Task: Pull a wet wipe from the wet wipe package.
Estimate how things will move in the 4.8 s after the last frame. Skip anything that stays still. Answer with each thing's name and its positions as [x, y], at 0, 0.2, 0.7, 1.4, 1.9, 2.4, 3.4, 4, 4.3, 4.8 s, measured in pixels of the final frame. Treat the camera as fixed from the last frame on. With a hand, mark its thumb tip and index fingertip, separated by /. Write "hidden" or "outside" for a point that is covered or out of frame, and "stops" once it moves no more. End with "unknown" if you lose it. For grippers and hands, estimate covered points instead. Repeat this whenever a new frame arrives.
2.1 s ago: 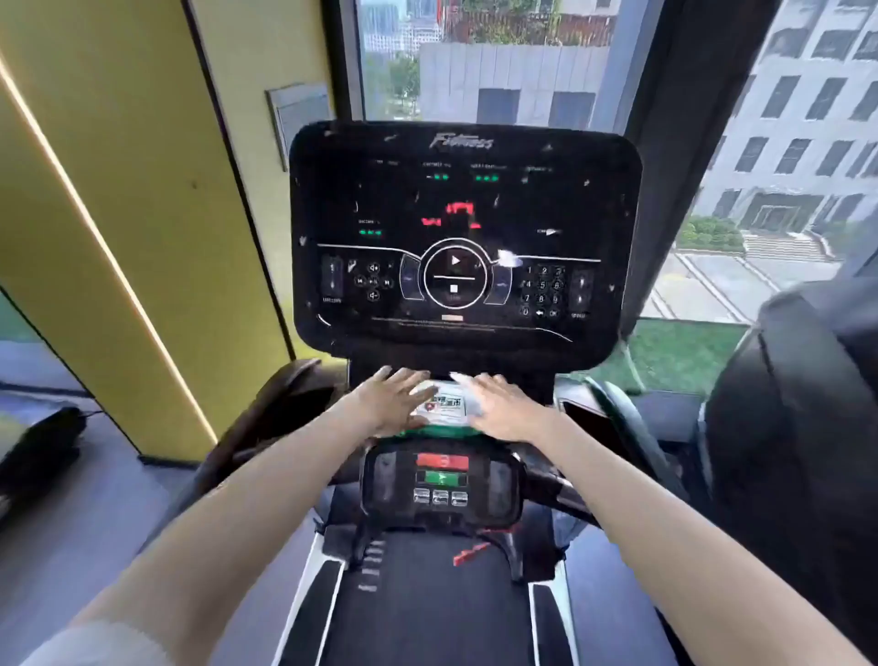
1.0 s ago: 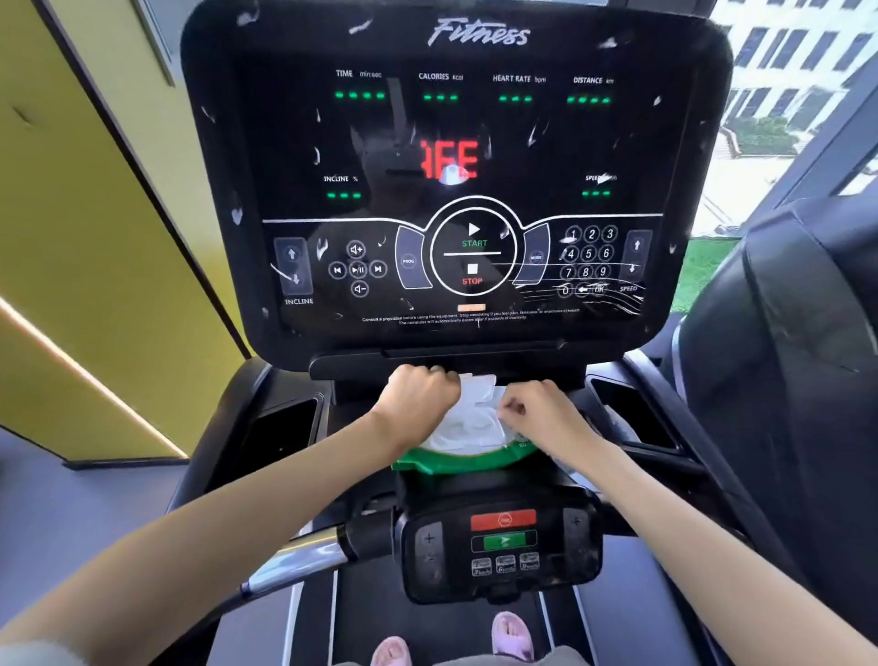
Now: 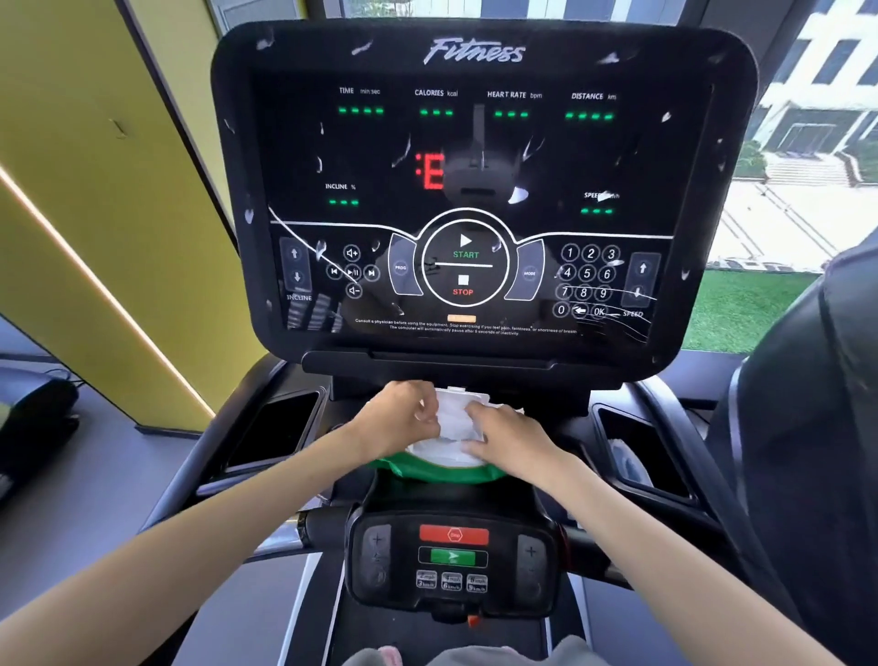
white wet wipe: [456, 420] [445, 417] [446, 411] [439, 402] [434, 397] [388, 389] [386, 370] [377, 355] [377, 337] [320, 349]
left hand: [429, 423]/[423, 420] [425, 418]/[422, 416] [436, 407]/[437, 393] [417, 379]/[420, 374] [423, 416]/[416, 407] [379, 378]/[395, 358] [345, 344]/[359, 336] [330, 358]/[335, 331] [316, 349]/[306, 332] [329, 279]/[333, 239]
right hand: [460, 440]/[467, 414] [445, 434]/[451, 410] [441, 421]/[447, 403] [463, 392]/[455, 401] [471, 373]/[464, 386] [425, 373]/[434, 362] [436, 336]/[428, 332] [435, 291]/[429, 321] [442, 277]/[431, 301] [421, 298]/[418, 294]

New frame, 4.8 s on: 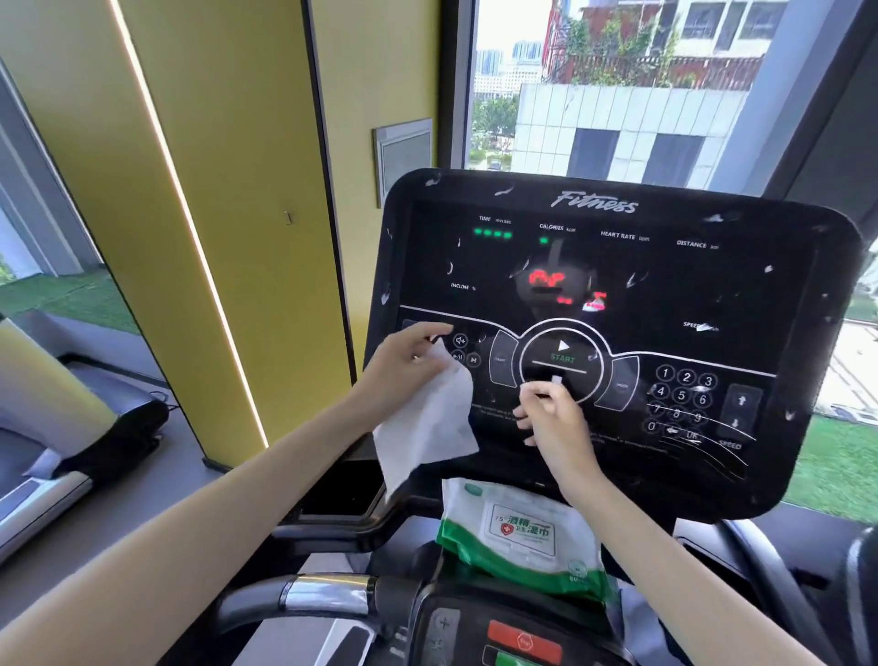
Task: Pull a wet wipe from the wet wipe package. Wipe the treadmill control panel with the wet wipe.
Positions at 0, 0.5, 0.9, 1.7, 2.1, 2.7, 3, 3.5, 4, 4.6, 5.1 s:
white wet wipe: [425, 419] [471, 435] [460, 415] [479, 393] [481, 397] [505, 387] [481, 381] [474, 384] [472, 378] [409, 310] [407, 217]
left hand: [444, 360]/[455, 328] [479, 376]/[493, 341] [413, 324]/[429, 310] [440, 395]/[454, 394] [433, 363]/[451, 368] [490, 362]/[476, 372] [468, 351]/[477, 347] [440, 352]/[467, 356] [458, 365]/[475, 339] [410, 315]/[415, 306] [389, 227]/[401, 216]
right hand: [519, 390]/[517, 386] [493, 388]/[475, 388] [491, 367]/[463, 361] [501, 402]/[485, 372] [524, 390]/[522, 387] [560, 313]/[497, 335] [509, 356]/[481, 357] [512, 372]/[485, 367] [478, 353]/[478, 359] [434, 293]/[422, 290] [427, 290]/[422, 238]

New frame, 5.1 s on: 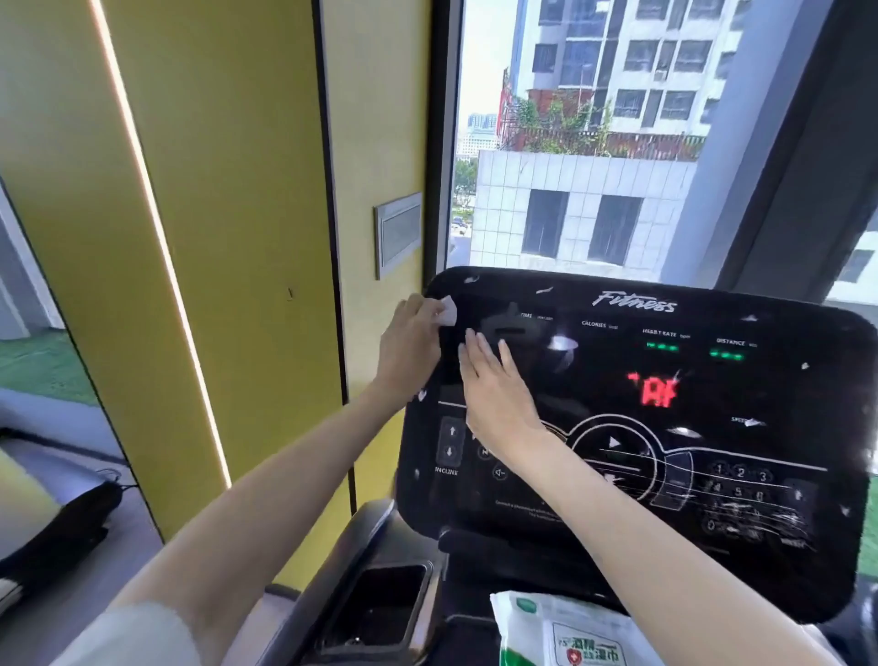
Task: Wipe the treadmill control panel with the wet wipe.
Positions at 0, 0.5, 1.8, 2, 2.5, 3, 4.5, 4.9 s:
white wet wipe: [444, 312] [450, 302] [432, 331] [439, 371] [435, 409] [424, 379] [425, 474] [423, 478]
left hand: [427, 322]/[438, 310] [434, 307]/[445, 298] [411, 342]/[429, 335] [414, 372]/[431, 370] [412, 405]/[428, 407] [400, 380]/[416, 379] [397, 472]/[418, 470] [393, 473]/[413, 472]
right hand: [472, 387]/[465, 335] [462, 393]/[465, 335] [485, 396]/[464, 337] [483, 405]/[465, 343] [482, 437]/[463, 383] [482, 435]/[463, 382] [477, 427]/[463, 383] [475, 424]/[464, 385]

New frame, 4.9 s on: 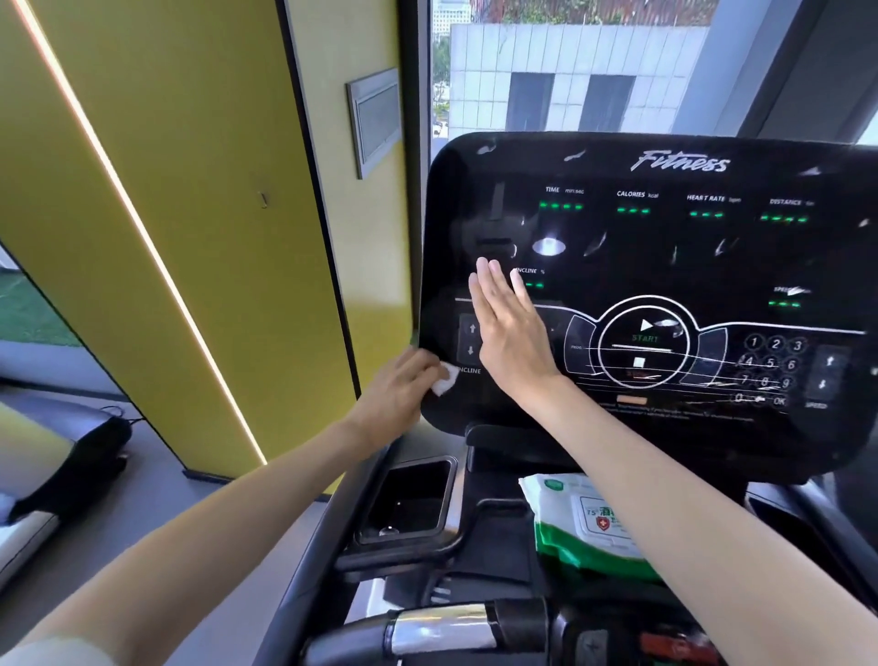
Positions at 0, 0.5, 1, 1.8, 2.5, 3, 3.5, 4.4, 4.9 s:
white wet wipe: [446, 379] [447, 403] [446, 400] [431, 392] [439, 339] [453, 151] [517, 154] [551, 138] [587, 138]
left hand: [414, 377]/[434, 375] [406, 412]/[436, 402] [414, 418]/[438, 404] [422, 428]/[435, 405] [430, 362]/[438, 346] [451, 154]/[453, 150] [483, 186]/[512, 160] [545, 154]/[552, 135] [577, 145]/[579, 137]
right hand: [500, 318]/[483, 279] [487, 436]/[473, 387] [485, 452]/[488, 408] [517, 452]/[506, 420] [521, 446]/[511, 441] [569, 268]/[558, 205] [580, 265]/[561, 191] [645, 235]/[646, 149] [673, 243]/[672, 154]

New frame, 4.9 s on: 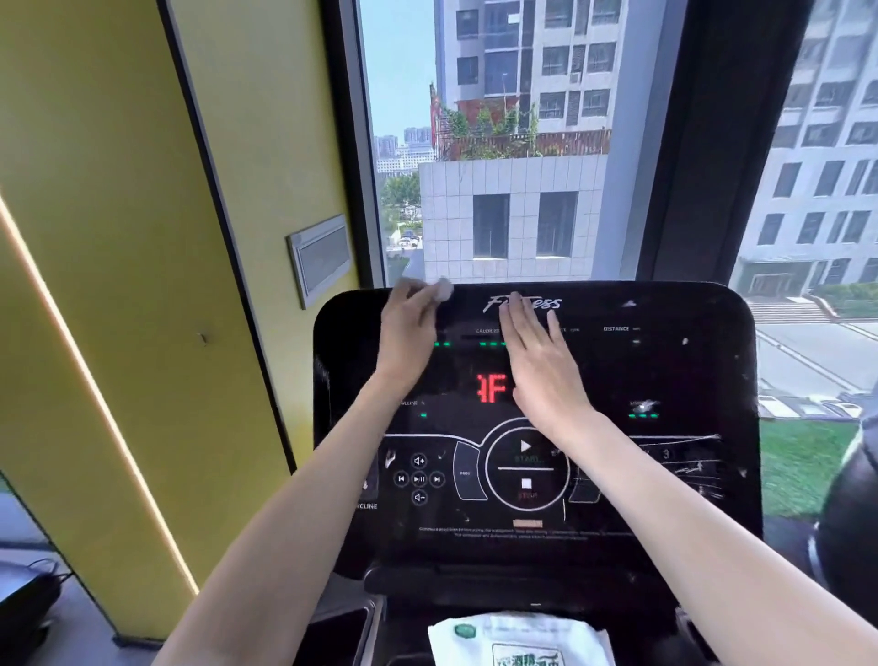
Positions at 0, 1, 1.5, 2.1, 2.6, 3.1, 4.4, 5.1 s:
white wet wipe: [442, 290] [503, 293] [466, 276] [536, 285] [517, 282] [568, 284] [625, 271] [649, 268]
left hand: [432, 296]/[436, 288] [493, 297]/[499, 289] [465, 284]/[468, 276] [523, 295]/[532, 282] [516, 290]/[514, 285] [567, 287]/[561, 283] [623, 279]/[619, 284] [649, 264]/[646, 292]
right hand: [531, 369]/[509, 299] [535, 374]/[509, 308] [545, 368]/[509, 300] [611, 355]/[585, 298] [610, 358]/[583, 302] [628, 344]/[601, 292] [700, 368]/[680, 304] [775, 384]/[767, 311]

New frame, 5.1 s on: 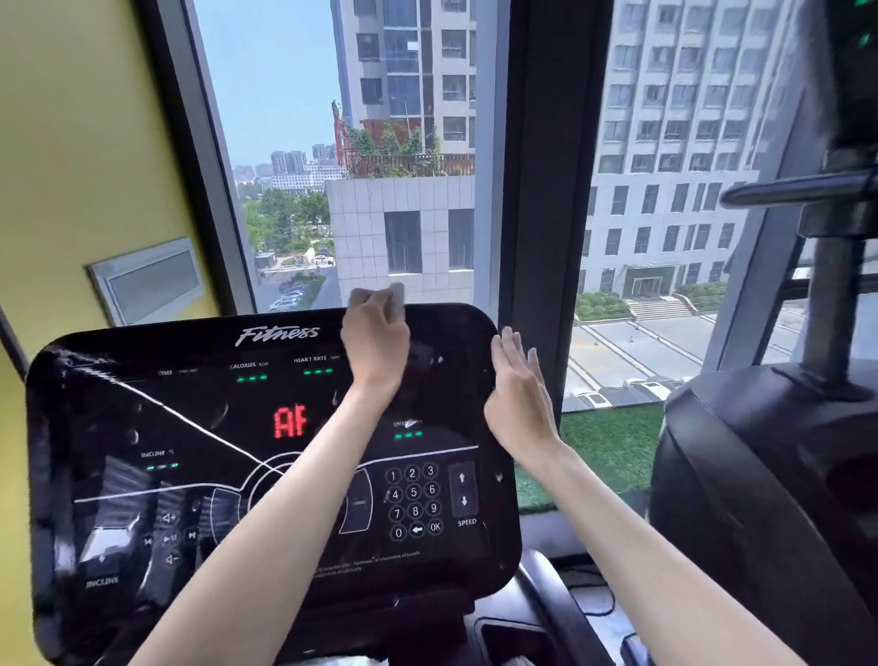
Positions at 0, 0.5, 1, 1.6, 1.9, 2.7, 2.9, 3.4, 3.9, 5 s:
white wet wipe: [397, 293] [439, 293] [492, 330] [502, 365] [506, 383] [494, 350] [505, 405] [486, 356] [504, 421] [511, 430]
left hand: [393, 290]/[399, 316] [431, 299]/[438, 302] [476, 330]/[487, 335] [476, 367]/[504, 368] [474, 382]/[506, 385] [462, 361]/[494, 355] [474, 406]/[505, 403] [451, 370]/[488, 361] [484, 424]/[505, 422] [470, 439]/[509, 425]
right hand: [511, 393]/[502, 327] [509, 402]/[495, 335] [509, 405]/[496, 336] [515, 468]/[500, 402] [516, 468]/[500, 402] [519, 470]/[501, 403] [522, 476]/[504, 406] [524, 476]/[503, 404] [523, 507]/[508, 445] [522, 571]/[506, 506]

